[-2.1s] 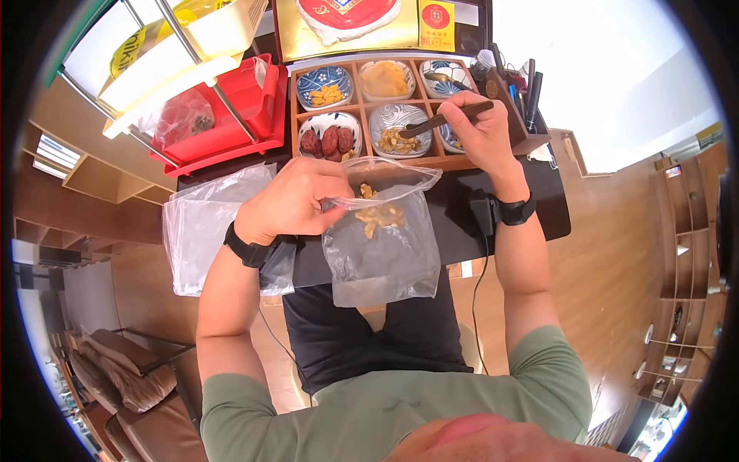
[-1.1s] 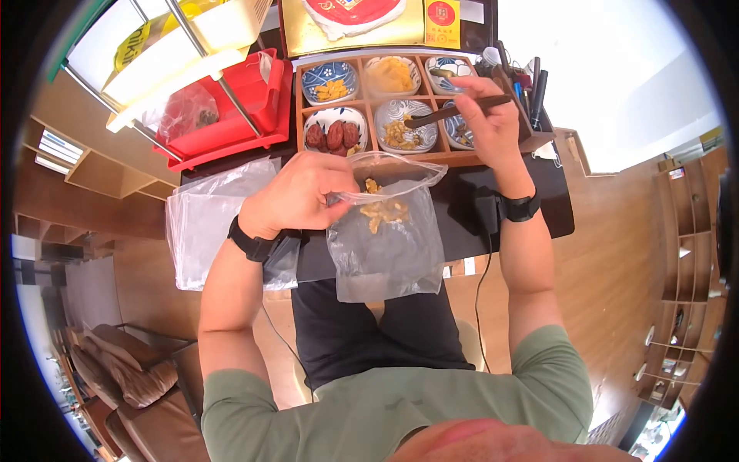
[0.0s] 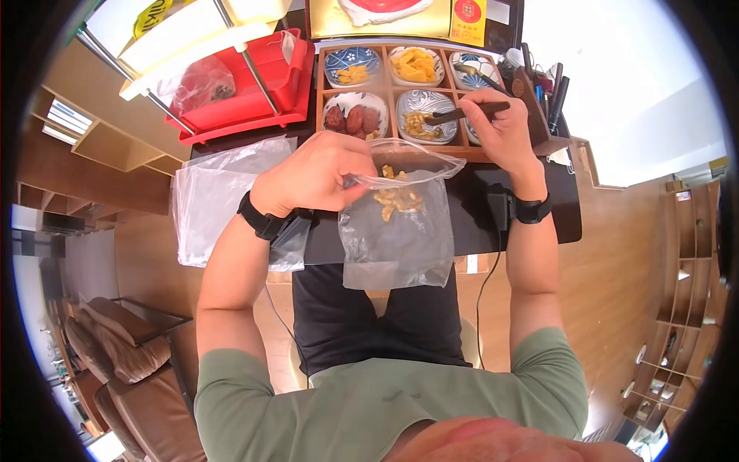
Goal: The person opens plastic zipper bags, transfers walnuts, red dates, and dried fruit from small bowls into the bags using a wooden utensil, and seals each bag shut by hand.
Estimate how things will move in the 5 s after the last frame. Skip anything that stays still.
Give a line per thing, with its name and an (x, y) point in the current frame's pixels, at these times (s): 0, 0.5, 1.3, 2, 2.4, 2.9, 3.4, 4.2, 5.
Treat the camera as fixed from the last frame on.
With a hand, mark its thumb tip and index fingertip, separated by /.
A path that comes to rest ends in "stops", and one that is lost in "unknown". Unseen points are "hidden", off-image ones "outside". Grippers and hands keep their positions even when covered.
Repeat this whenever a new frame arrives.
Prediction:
dark wooden tongs: (465, 112) (482, 113) (463, 107) (477, 102) (457, 142) (466, 114) (470, 111) (471, 103) (476, 106)
walnut piece: hidden hidden hidden (425, 105) (397, 175) hidden hidden hidden hidden
right hand: (463, 104)/(463, 100) (487, 101)/(480, 93) (462, 99)/(463, 100) (479, 92)/(474, 85) (465, 129)/(457, 127) (464, 103)/(462, 104) (467, 105)/(461, 89) (472, 95)/(468, 96) (479, 95)/(474, 91)

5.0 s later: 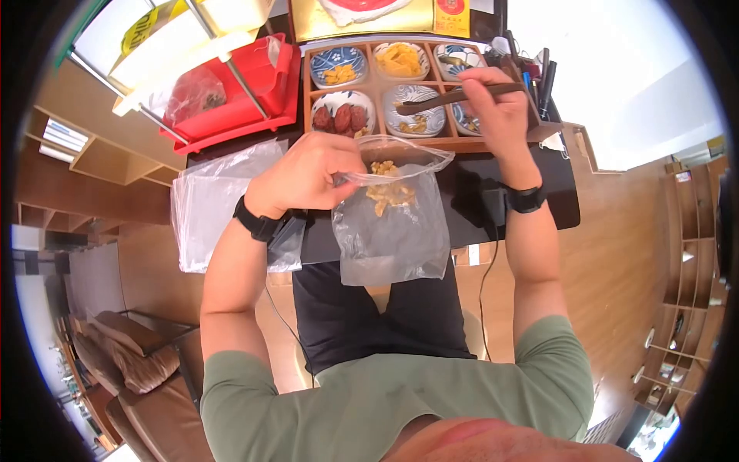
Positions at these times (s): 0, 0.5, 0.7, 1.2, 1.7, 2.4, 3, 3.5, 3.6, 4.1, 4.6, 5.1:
dark wooden tongs: (460, 96) (465, 98) (460, 106) (456, 103) (441, 134) (444, 108) (464, 112) (470, 93) (463, 96) (452, 102) (464, 99) (444, 119)
walnut piece: hidden hidden (405, 125) (405, 125) (405, 125) (404, 125) (397, 138) hidden hidden hidden hidden hidden
right hand: (462, 85)/(457, 81) (472, 83)/(467, 89) (457, 95)/(456, 98) (451, 91)/(450, 90) (445, 115)/(440, 112) (441, 99)/(440, 99) (478, 95)/(468, 89) (475, 80)/(470, 83) (463, 85)/(461, 88) (447, 94)/(445, 86) (471, 85)/(462, 74) (458, 98)/(446, 102)

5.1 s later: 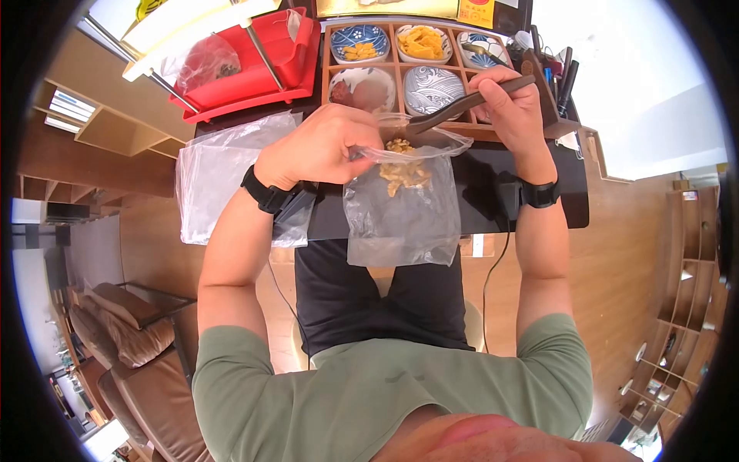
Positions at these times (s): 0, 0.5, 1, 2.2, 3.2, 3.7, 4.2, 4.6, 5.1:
clear plastic zipper bag: (402, 194) (404, 193) (406, 193) (408, 195) (407, 194) (407, 193) (405, 193) (408, 186) (411, 179)
dark wooden tongs: (468, 103) (490, 85) (489, 87) (487, 87) (487, 85) (487, 83) (480, 76) (465, 85) (454, 97)
right hand: (483, 83)/(470, 86) (517, 66)/(505, 71) (514, 62)/(504, 69) (510, 63)/(499, 72) (509, 63)/(498, 72) (509, 61)/(501, 70) (486, 65)/(484, 64) (473, 77)/(470, 73) (479, 87)/(482, 87)

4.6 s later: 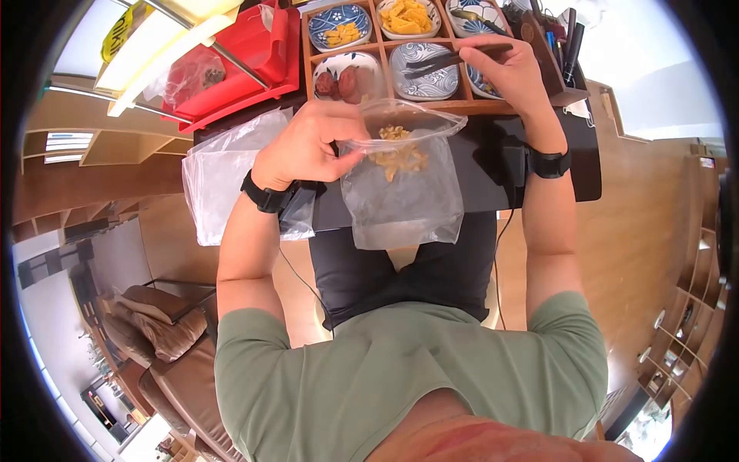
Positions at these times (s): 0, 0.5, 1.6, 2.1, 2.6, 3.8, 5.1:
clear plastic zipper bag: (401, 177) (404, 170) (382, 187) (417, 160) (425, 144) stops
dark wooden tongs: (457, 58) (447, 71) (451, 71) hidden hidden hidden hidden
left hand: (357, 151)/(362, 145) (355, 150)/(361, 142) (356, 144)/(357, 139) (375, 120)/(381, 105) (366, 91)/(370, 79) (428, 88)/(417, 83) (426, 77)/(419, 79)
right hand: (463, 51)/(460, 46) (472, 61)/(477, 59) (461, 124)/(463, 115) (486, 88)/(491, 73) (498, 79)/(506, 63) (457, 81)/(461, 74) (457, 75)/(459, 75)

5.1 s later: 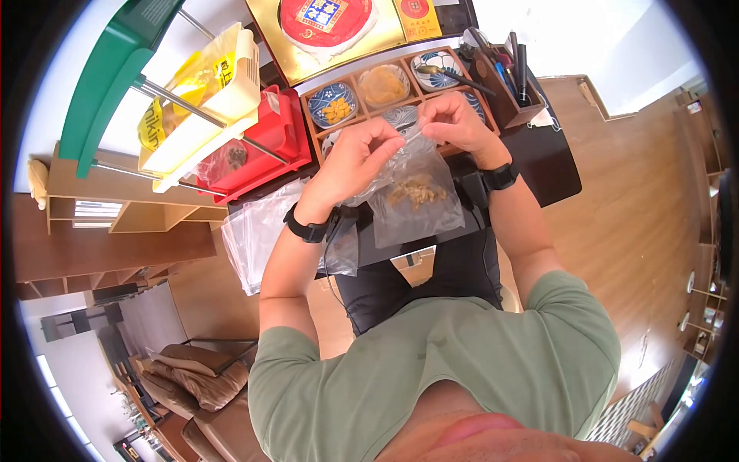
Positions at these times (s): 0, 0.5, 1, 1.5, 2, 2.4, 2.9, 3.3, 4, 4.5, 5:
clear plastic zipper bag: (412, 189) (413, 190) (415, 190) (414, 190) (414, 187) (416, 186) (416, 187) (418, 184) (411, 177) (404, 173) (405, 174)
left hand: (400, 144)/(396, 146) (403, 148)/(399, 147) (404, 150)/(398, 149) (404, 150)/(396, 149) (397, 152)/(387, 150) (394, 150)/(386, 150) (388, 145)/(381, 149) (373, 144)/(368, 149) (350, 144)/(343, 147) (347, 142)/(337, 147) (357, 145)/(353, 146)
right hand: (424, 134)/(425, 133) (417, 138)/(425, 135) (412, 144)/(420, 140) (411, 143)/(420, 141) (419, 129)/(430, 131) (414, 135)/(422, 136) (411, 131)/(418, 132) (419, 120)/(425, 124) (423, 113)/(430, 117) (421, 111)/(426, 114) (420, 118)/(421, 114)

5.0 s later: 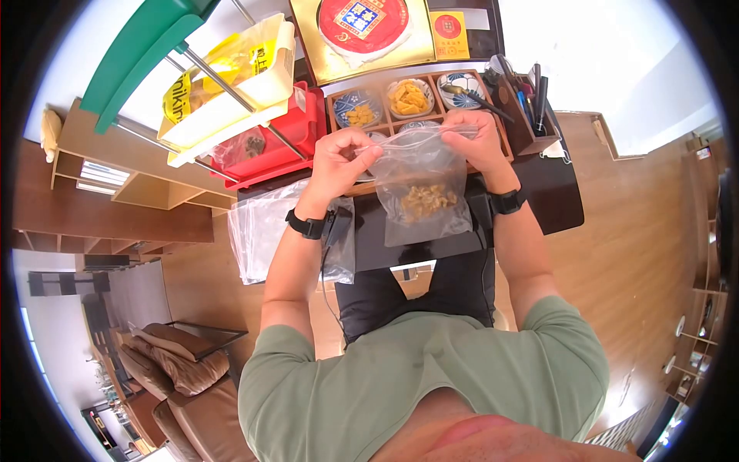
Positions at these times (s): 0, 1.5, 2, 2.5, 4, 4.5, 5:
clear plastic zipper bag: (421, 185) (422, 188) (416, 194) (415, 198) (421, 209) (426, 204) (431, 217)
left hand: (379, 151)/(375, 151) (378, 152)/(372, 154) (380, 156)/(375, 157) (384, 160)/(379, 161) (385, 165)/(381, 166) (385, 160)/(381, 162) (398, 188)/(393, 182)
right hand: (442, 133)/(444, 131) (455, 135)/(451, 124) (435, 143)/(436, 140) (428, 146)/(430, 140) (413, 166)/(410, 161) (444, 151)/(443, 147) (461, 185)/(459, 181)

